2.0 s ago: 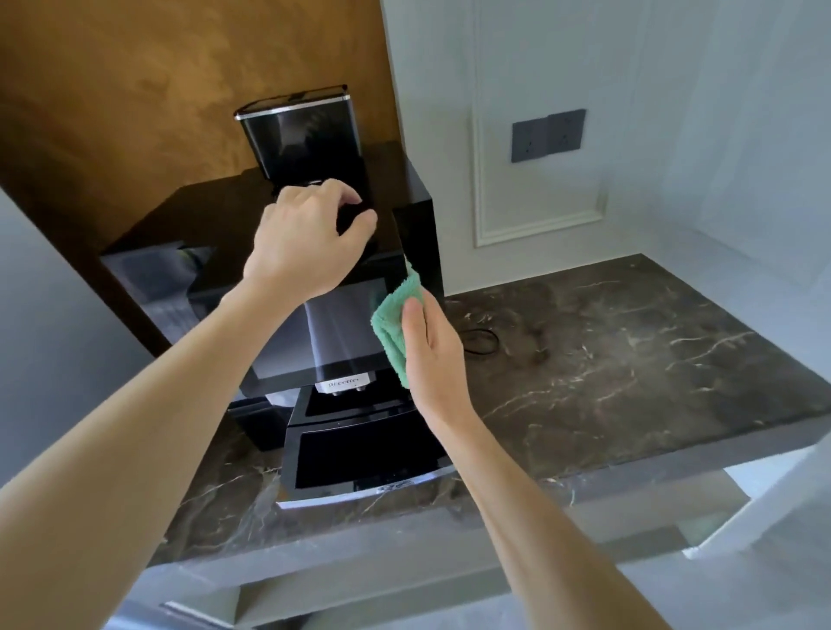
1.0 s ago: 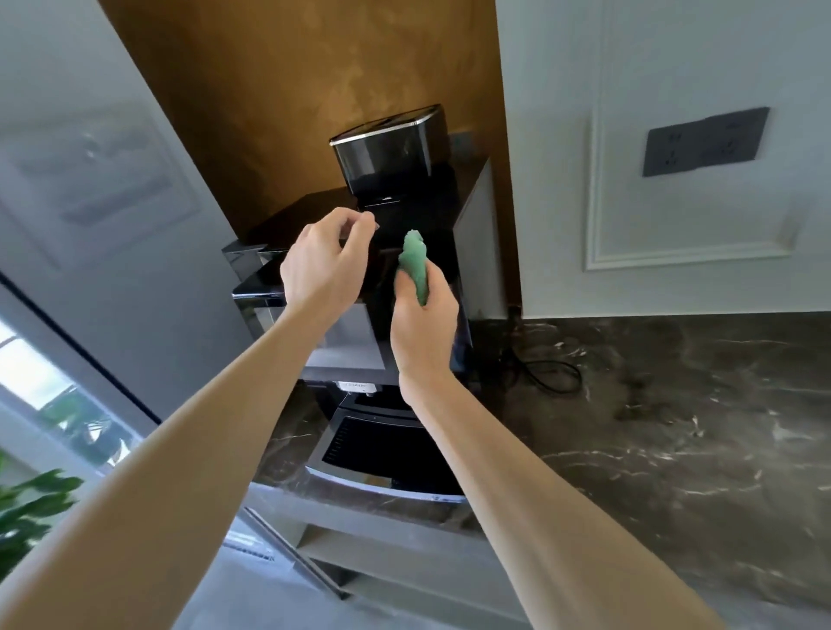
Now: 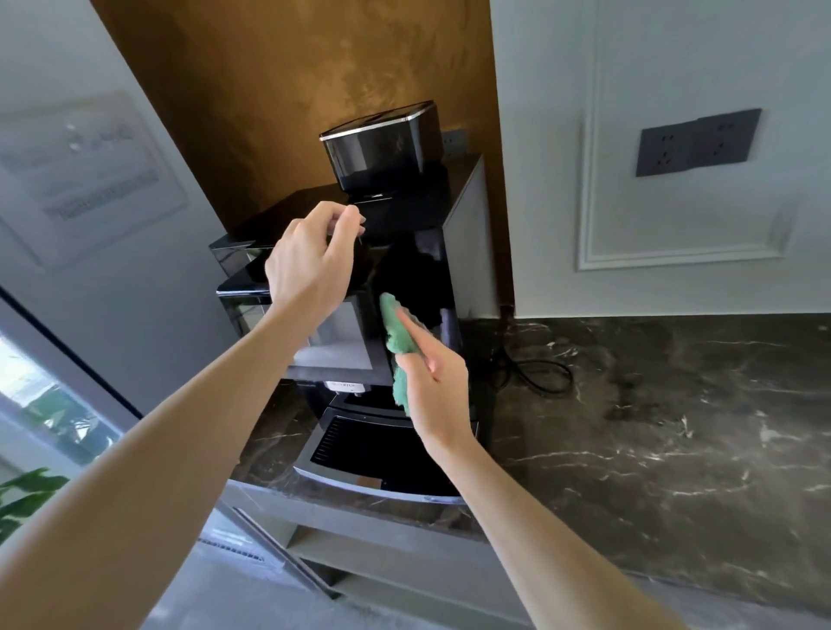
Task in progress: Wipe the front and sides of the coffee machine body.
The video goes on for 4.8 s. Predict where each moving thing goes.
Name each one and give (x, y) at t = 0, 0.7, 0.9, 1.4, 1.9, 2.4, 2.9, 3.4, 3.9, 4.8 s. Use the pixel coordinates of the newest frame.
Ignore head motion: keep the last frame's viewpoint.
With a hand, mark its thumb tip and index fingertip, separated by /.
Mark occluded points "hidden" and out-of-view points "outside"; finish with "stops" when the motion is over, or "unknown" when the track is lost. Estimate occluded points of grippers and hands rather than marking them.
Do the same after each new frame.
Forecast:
green cleaning cloth: (399, 344) (405, 388) (429, 317) (405, 369) (376, 223) (279, 256) (195, 251) (217, 266) (247, 312) (250, 328)
left hand: (340, 208)/(359, 222) (342, 211)/(356, 221) (343, 213)/(356, 223) (345, 223)/(365, 226) (309, 199)/(337, 200) (200, 223)/(232, 230) (181, 244)/(210, 233) (214, 266)/(215, 255) (246, 325)/(250, 303) (246, 323)/(254, 310)
right hand: (403, 344)/(396, 304) (420, 384)/(391, 354) (443, 322)/(424, 287) (415, 377)/(389, 356) (393, 240)/(371, 202) (228, 270)/(235, 254) (189, 240)/(190, 220) (268, 232)/(294, 219) (290, 225)/(313, 216) (289, 229)/(310, 219)

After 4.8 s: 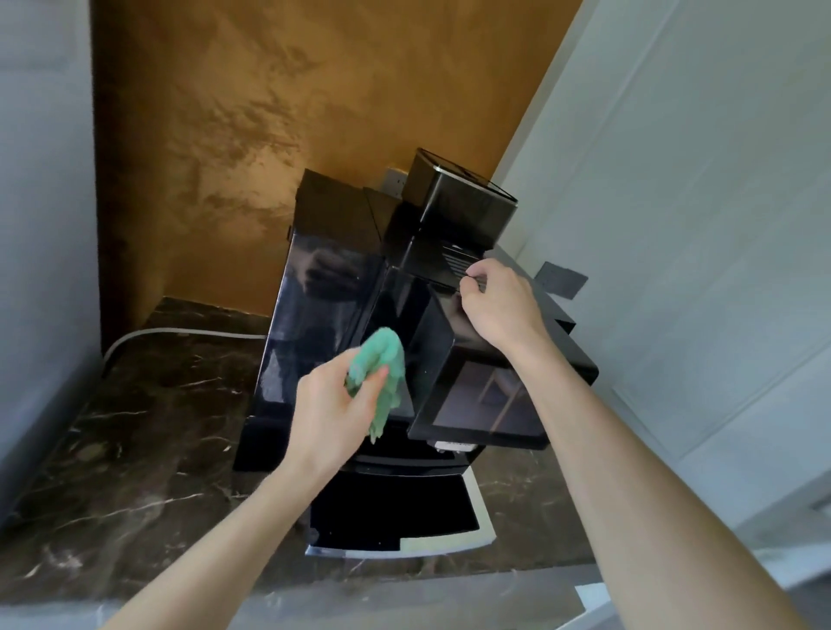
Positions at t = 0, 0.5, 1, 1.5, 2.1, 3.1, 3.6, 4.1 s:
green cleaning cloth: (379, 370) (421, 363) (368, 396) (416, 347) (397, 384) (415, 304) (379, 349) (360, 423)
left hand: (380, 364)/(384, 348) (429, 365)/(434, 350) (369, 400)/(376, 381) (426, 359)/(428, 324) (404, 385)/(411, 383) (413, 311)/(406, 305) (388, 341)/(355, 361) (369, 418)/(337, 433)
right hand: (468, 275)/(468, 267) (475, 278)/(469, 267) (478, 277)/(476, 271) (460, 272)/(475, 268) (450, 268)/(478, 263) (472, 257)/(488, 259) (465, 260)/(485, 256) (463, 259)/(484, 260)

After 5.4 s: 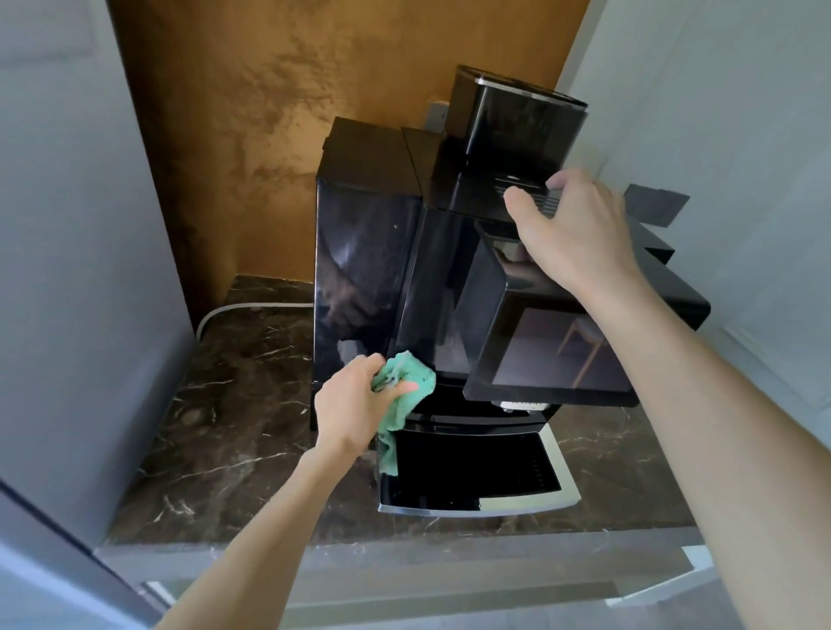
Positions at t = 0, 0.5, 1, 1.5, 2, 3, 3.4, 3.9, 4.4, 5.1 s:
green cleaning cloth: (403, 394) (349, 181) (299, 161) (284, 158) (390, 211) (356, 275) (363, 249) (341, 380) (360, 289) (340, 430)
left hand: (415, 376)/(371, 388) (353, 138)/(346, 148) (300, 137)/(314, 139) (305, 122)/(323, 138) (375, 99)/(384, 136) (402, 141)/(391, 158) (401, 143)/(389, 159) (401, 141)/(392, 158) (398, 143)/(387, 159) (406, 169)/(386, 194)
right hand: (518, 186)/(548, 177) (411, 141)/(406, 129) (305, 174)/(347, 144) (191, 195)/(319, 126) (375, 214)/(437, 197) (314, 268)/(362, 238) (323, 242)/(368, 213) (308, 371)/(357, 359) (327, 282)/(370, 259) (350, 406)/(362, 427)

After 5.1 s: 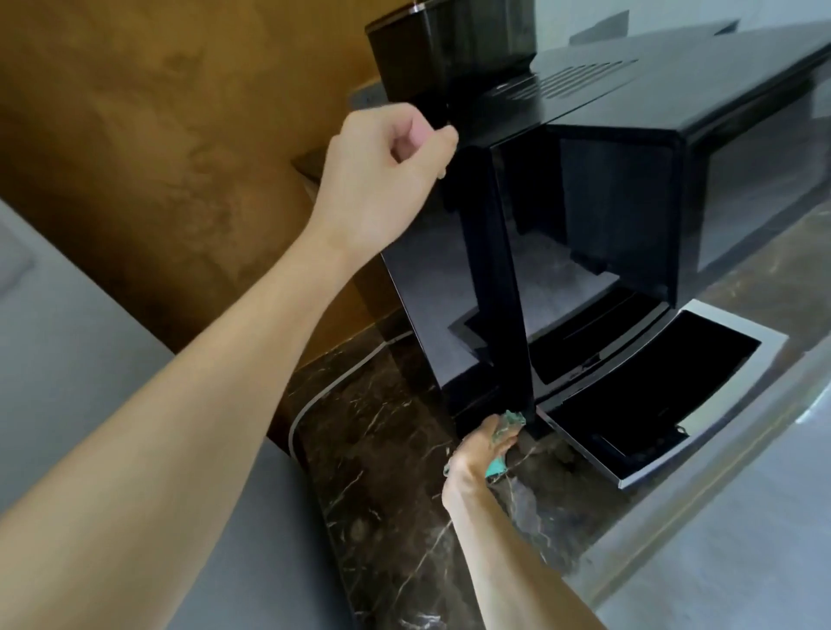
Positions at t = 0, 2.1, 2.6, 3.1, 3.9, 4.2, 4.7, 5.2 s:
green cleaning cloth: (501, 442) (425, 176) (353, 256) (323, 213) (411, 397) (402, 351) (398, 352) (342, 209)
left hand: (443, 124)/(433, 170) (269, 180)/(305, 195) (292, 248)/(332, 219) (336, 211)/(322, 204) (403, 385)/(414, 391) (382, 342)/(391, 343) (373, 347)/(386, 341) (297, 186)/(304, 185)
right hand: (496, 414)/(516, 425) (485, 87)/(429, 110) (334, 157)/(333, 190) (292, 128)/(295, 132) (293, 145)/(288, 153) (291, 151)/(291, 165) (292, 152)/(309, 166) (290, 133)/(304, 148)

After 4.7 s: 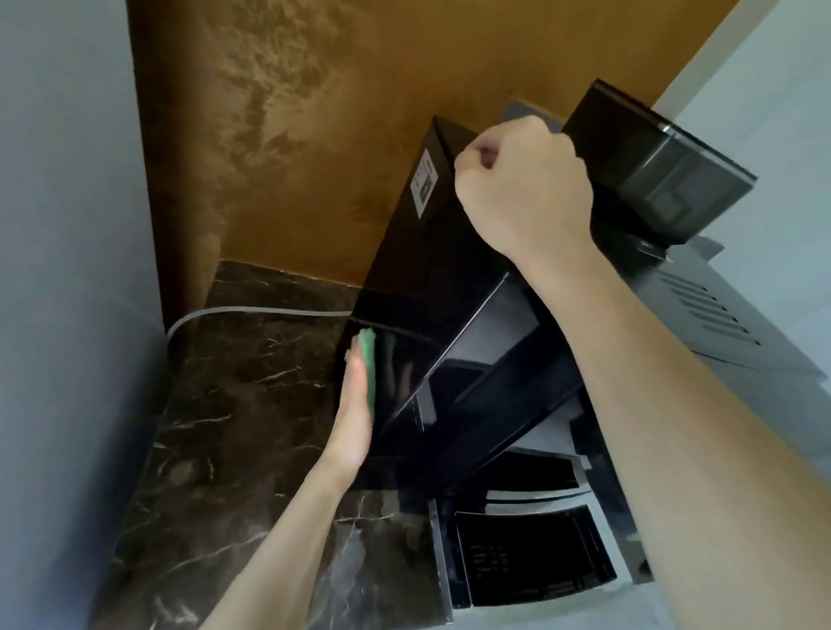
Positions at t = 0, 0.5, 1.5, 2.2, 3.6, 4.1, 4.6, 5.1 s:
green cleaning cloth: (367, 364) (454, 223) (401, 242) (438, 142) (343, 348) (373, 246) (377, 220) (347, 317)
left hand: (355, 347)/(362, 338) (448, 175)/(435, 160) (402, 243)/(399, 212) (480, 115)/(480, 84) (353, 352)/(353, 356) (381, 246)/(374, 236) (388, 204)/(387, 206) (349, 299)/(354, 312)
right hand: (471, 137)/(464, 158) (489, 122)/(478, 140) (501, 148)/(477, 136) (498, 154)/(488, 171) (492, 157)/(472, 153) (486, 155)/(469, 149) (485, 155)/(467, 148) (480, 154)/(461, 152)

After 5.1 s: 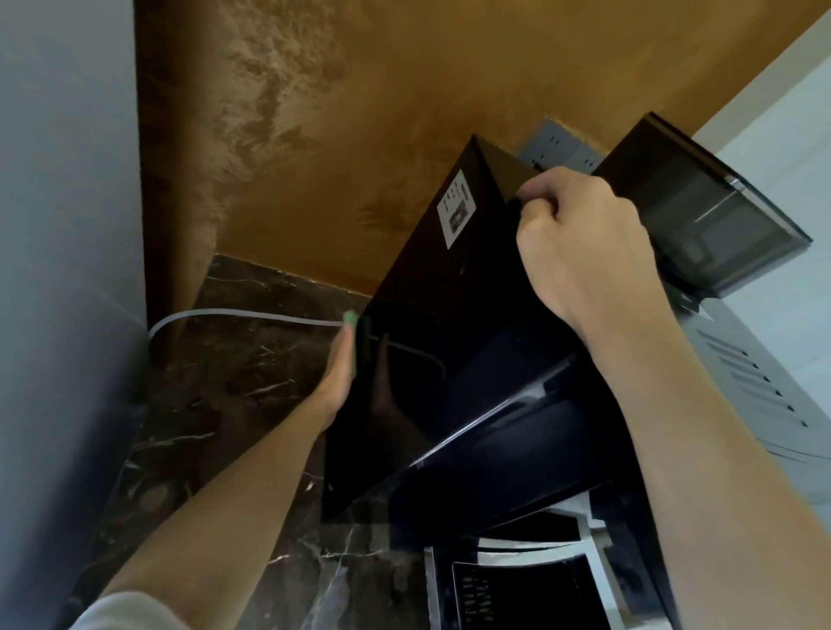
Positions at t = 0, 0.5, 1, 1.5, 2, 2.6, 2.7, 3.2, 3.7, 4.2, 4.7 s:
green cleaning cloth: (351, 335) (456, 187) (355, 449) (456, 348) (322, 466) (511, 486) (545, 459) (617, 431) (824, 505) outside outside
left hand: (356, 319)/(357, 328) (479, 182)/(463, 155) (364, 449)/(357, 416) (464, 360)/(453, 323) (322, 475)/(329, 471) (459, 457)/(441, 468) (508, 431)/(465, 451) (625, 436)/(567, 426) (817, 510)/(797, 416) (801, 474)/outside (675, 465)/(740, 500)
right hand: (536, 192)/(509, 185) (563, 189)/(546, 179) (691, 133)/(617, 116) outside/(815, 253) (603, 397)/(545, 385) (818, 582)/(714, 531) outside/(730, 566) (699, 586)/(644, 569) outside/(808, 452) outside outside/(821, 457)

